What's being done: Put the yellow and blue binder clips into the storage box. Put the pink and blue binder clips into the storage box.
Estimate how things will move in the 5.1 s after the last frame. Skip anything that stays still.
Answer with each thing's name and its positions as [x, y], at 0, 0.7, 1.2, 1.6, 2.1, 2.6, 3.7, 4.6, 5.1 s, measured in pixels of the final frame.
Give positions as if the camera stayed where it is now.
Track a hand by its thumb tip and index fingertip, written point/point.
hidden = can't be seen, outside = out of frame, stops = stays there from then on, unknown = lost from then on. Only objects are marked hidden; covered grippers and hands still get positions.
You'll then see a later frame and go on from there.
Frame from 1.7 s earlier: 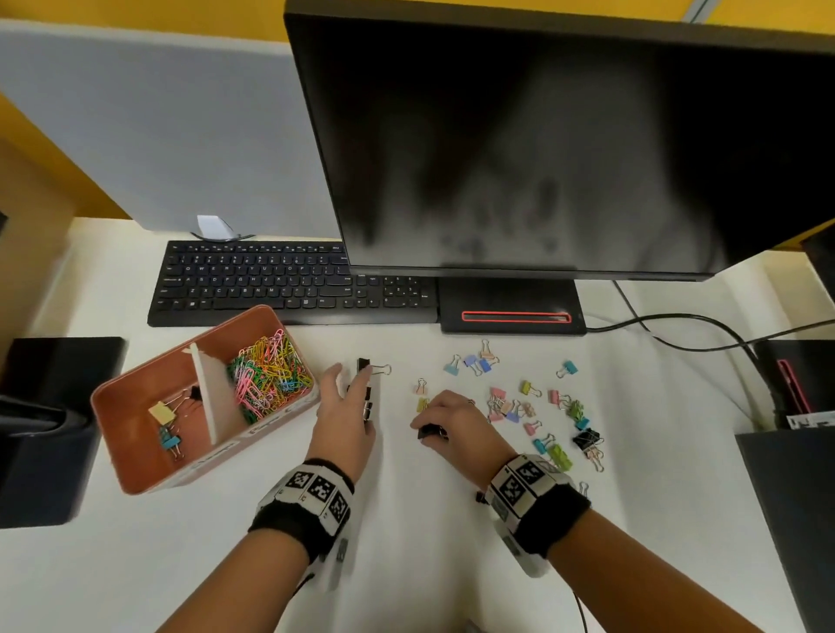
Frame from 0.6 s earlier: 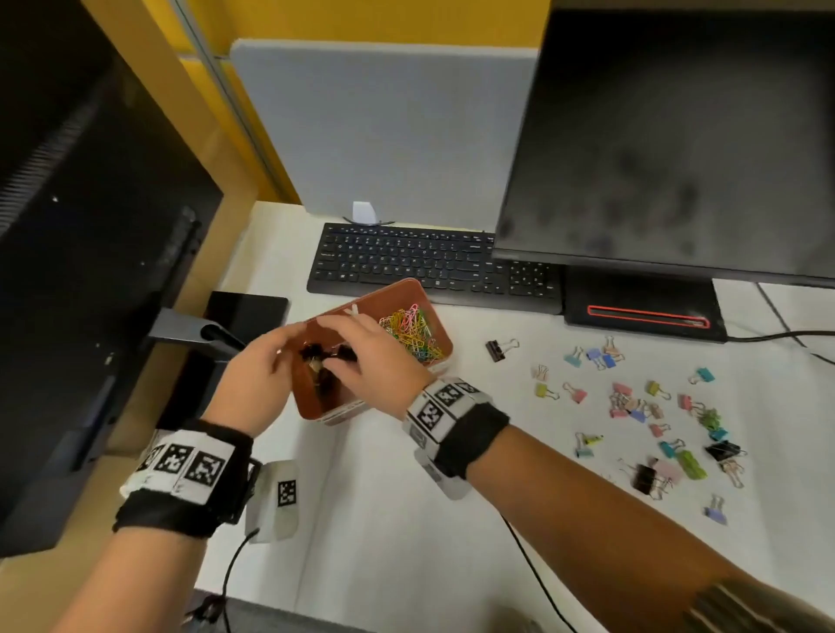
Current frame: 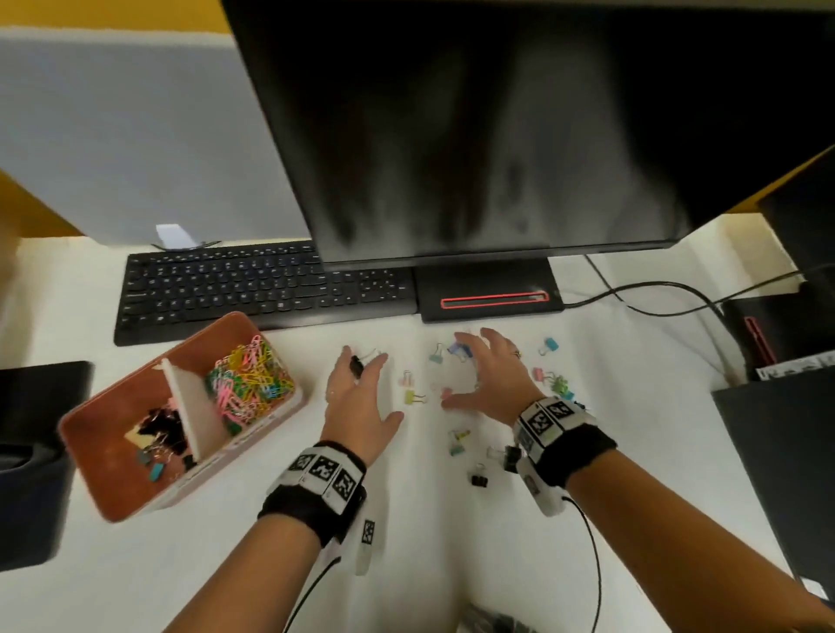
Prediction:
black binder clip: [356, 365] [386, 398] [369, 404] [310, 436] [103, 438] hidden hidden hidden hidden
bunch of light blue binder clips: [457, 350] [434, 389] [422, 400] [404, 417] [121, 430] hidden hidden hidden hidden
left hand: [403, 409]/[384, 355] [404, 406]/[409, 393] [392, 408]/[394, 402] [339, 439]/[340, 431] [50, 418]/[93, 413] [352, 444]/[357, 410] [465, 449]/[479, 433] [133, 423]/[146, 424] [297, 413]/[300, 395]
right hand: [441, 401]/[457, 337] [433, 406]/[432, 384] [419, 405]/[411, 403] [401, 421]/[392, 423] [97, 459]/[102, 431] [408, 461]/[401, 418] [491, 423]/[471, 396] [182, 455]/[169, 432] [358, 452]/[360, 396]

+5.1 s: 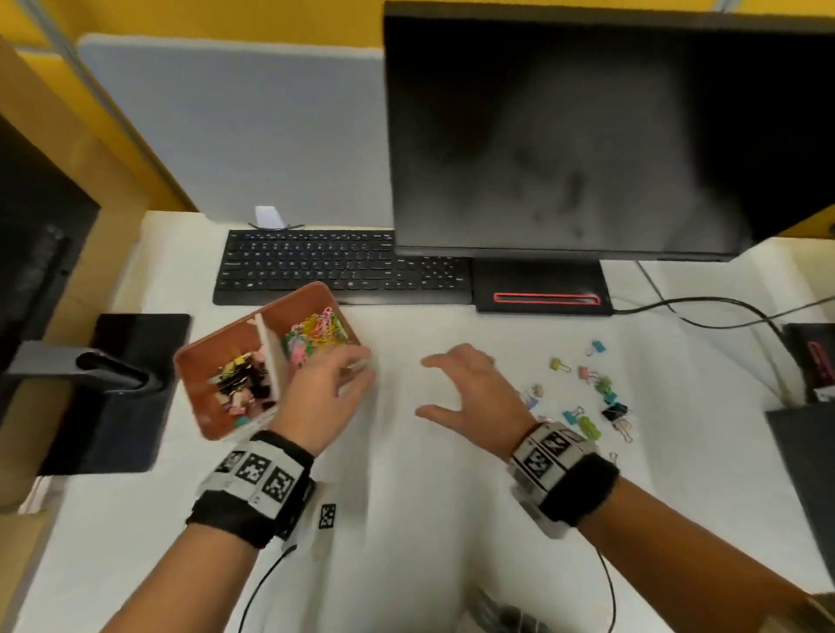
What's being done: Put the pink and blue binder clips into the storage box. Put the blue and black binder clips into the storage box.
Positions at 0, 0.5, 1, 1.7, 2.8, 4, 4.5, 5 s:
large black binder clip: [550, 447] [550, 447] [527, 422] [471, 384] hidden hidden hidden hidden
large pink binder clip: [562, 432] [562, 432] [564, 419] [530, 394] hidden hidden hidden hidden
small black binder clip: [516, 461] [516, 461] [516, 461] [516, 461] [516, 461] [521, 409] [512, 406] [530, 416]
teal binder clip: [609, 398] [609, 398] [609, 398] [609, 398] [609, 398] [609, 398] [598, 386] [607, 408]
left hand: [367, 367]/[369, 354] [580, 470]/[555, 418] [527, 433]/[532, 415] [467, 402]/[472, 393] [493, 417]/[502, 399] [525, 412]/[531, 380] [514, 410]/[521, 401] [532, 416]/[545, 408]
right hand: [413, 410]/[417, 364] [572, 464]/[585, 395] [558, 441]/[550, 410] [521, 409]/[515, 391] [573, 465]/[575, 430] [597, 427]/[597, 421] [578, 404]/[558, 381] [583, 417]/[568, 398]

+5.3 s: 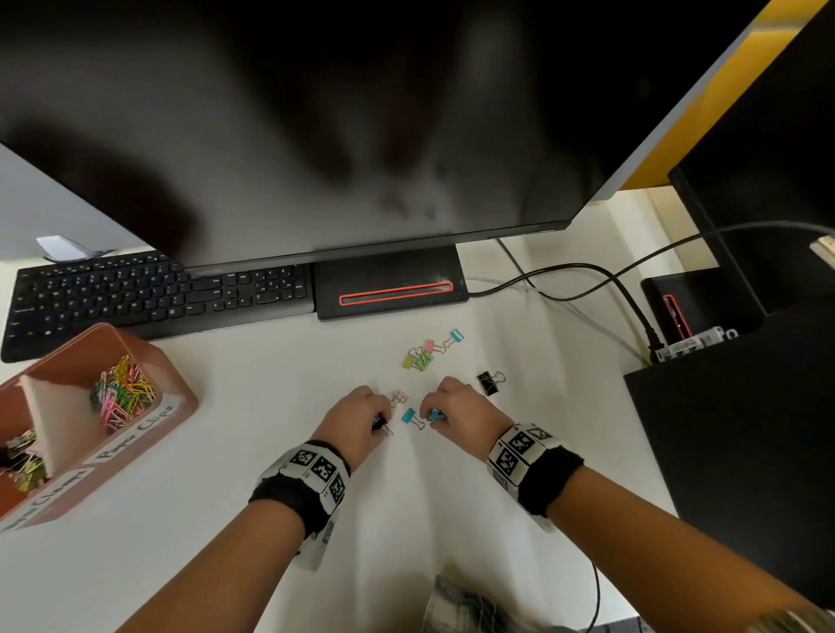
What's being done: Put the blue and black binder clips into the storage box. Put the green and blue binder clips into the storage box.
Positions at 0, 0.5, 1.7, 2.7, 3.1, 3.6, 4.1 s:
small black binder clip: [378, 423] [340, 433] hidden hidden hidden hidden hidden
large black binder clip: [488, 382] [488, 382] [488, 382] [486, 384] [461, 390] [390, 393] [356, 392]
teal binder clip: [434, 416] [410, 415] hidden hidden hidden hidden hidden
left hand: [381, 427]/[389, 419] [346, 435]/[354, 427] outside [400, 394]/[407, 387] [428, 401]/[435, 363] [392, 402]/[398, 389] [360, 395]/[361, 386]
right hand: [435, 415]/[421, 410] [409, 420]/[395, 406] [0, 471]/outside [484, 399]/[486, 377] [462, 398]/[464, 384] [415, 378]/[412, 380] [443, 390]/[444, 380]

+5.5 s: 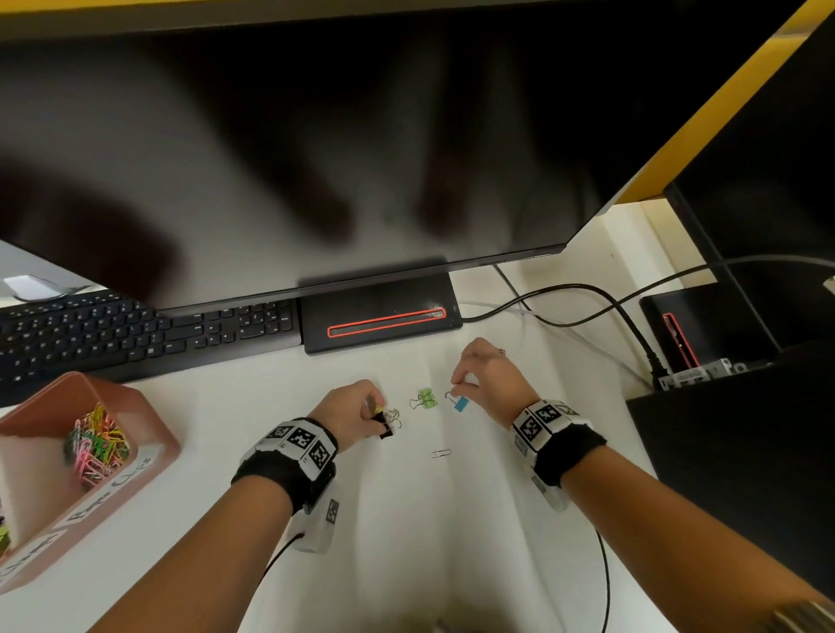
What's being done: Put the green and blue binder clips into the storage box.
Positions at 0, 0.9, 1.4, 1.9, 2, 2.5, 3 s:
large black binder clip: [384, 426] [355, 448] [298, 480] outside outside hidden hidden
blue binder clip: [461, 403] [460, 404] [431, 406] [5, 500] outside hidden hidden
green binder clip: [425, 398] [480, 392] [437, 405] [11, 498] outside hidden hidden
left hand: [383, 427]/[382, 410] [352, 447]/[349, 436] [306, 472]/[299, 462] outside outside outside [117, 596]/outside
right hand: [454, 389]/[456, 384] [473, 403]/[468, 399] [428, 417]/[421, 409] [2, 514]/outside outside [127, 493]/[126, 465] [429, 477]/[433, 443]

